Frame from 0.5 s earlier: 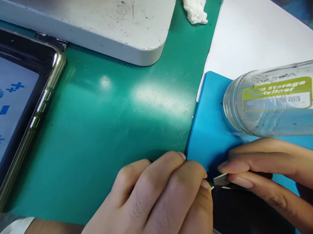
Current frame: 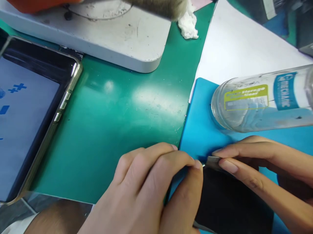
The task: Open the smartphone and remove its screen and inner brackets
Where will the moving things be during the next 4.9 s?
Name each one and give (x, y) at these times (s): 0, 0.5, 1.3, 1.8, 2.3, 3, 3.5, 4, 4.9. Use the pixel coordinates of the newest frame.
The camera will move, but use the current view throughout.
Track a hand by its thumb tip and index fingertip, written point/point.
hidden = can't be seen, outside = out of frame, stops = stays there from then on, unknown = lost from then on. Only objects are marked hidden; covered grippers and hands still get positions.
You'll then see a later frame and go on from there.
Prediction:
light green smartphone: (230, 201) (217, 185) (200, 178) (175, 186) (195, 198) (194, 195) (185, 181) (177, 178) (204, 186)
thin metal razor blade: hidden (223, 155) (226, 160) (231, 169) (239, 173) (237, 180) (231, 177) (228, 173) (233, 173)
left hand: (181, 181)/(195, 162) outside outside outside (188, 195)/(242, 163) (169, 181)/(238, 155) (163, 181)/(225, 149) (161, 182)/(217, 149) (195, 172)/(234, 130)

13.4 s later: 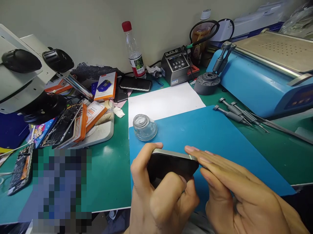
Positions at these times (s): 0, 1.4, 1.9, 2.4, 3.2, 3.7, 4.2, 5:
light green smartphone: (172, 166) (174, 170) (173, 170) (174, 170) (174, 173) (175, 173) (175, 176) (171, 169)
thin metal razor blade: hidden hidden hidden hidden (205, 171) (206, 171) (206, 172) (197, 165)
left hand: (171, 170)/(176, 195) (172, 170)/(181, 193) (168, 168)/(176, 193) (171, 174)/(182, 195) (170, 173)/(178, 196) (171, 179)/(180, 200) (170, 178)/(175, 203) (172, 168)/(180, 192)

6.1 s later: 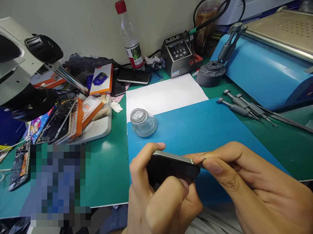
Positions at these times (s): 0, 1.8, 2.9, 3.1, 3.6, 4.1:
light green smartphone: (173, 168) (179, 176) (179, 172) (178, 170) (178, 164) (180, 162)
thin metal razor blade: (202, 163) (212, 170) (222, 155) (205, 145) (201, 144) (208, 141)
left hand: (171, 171)/(183, 195) (178, 178)/(184, 179) (182, 174)/(182, 178) (186, 169)/(185, 155) (183, 165)/(176, 139) (181, 166)/(184, 140)
right hand: (202, 148)/(196, 167) (221, 176)/(212, 170) (220, 145)/(211, 147) (208, 141)/(203, 145) (204, 140)/(198, 144) (208, 142)/(206, 138)

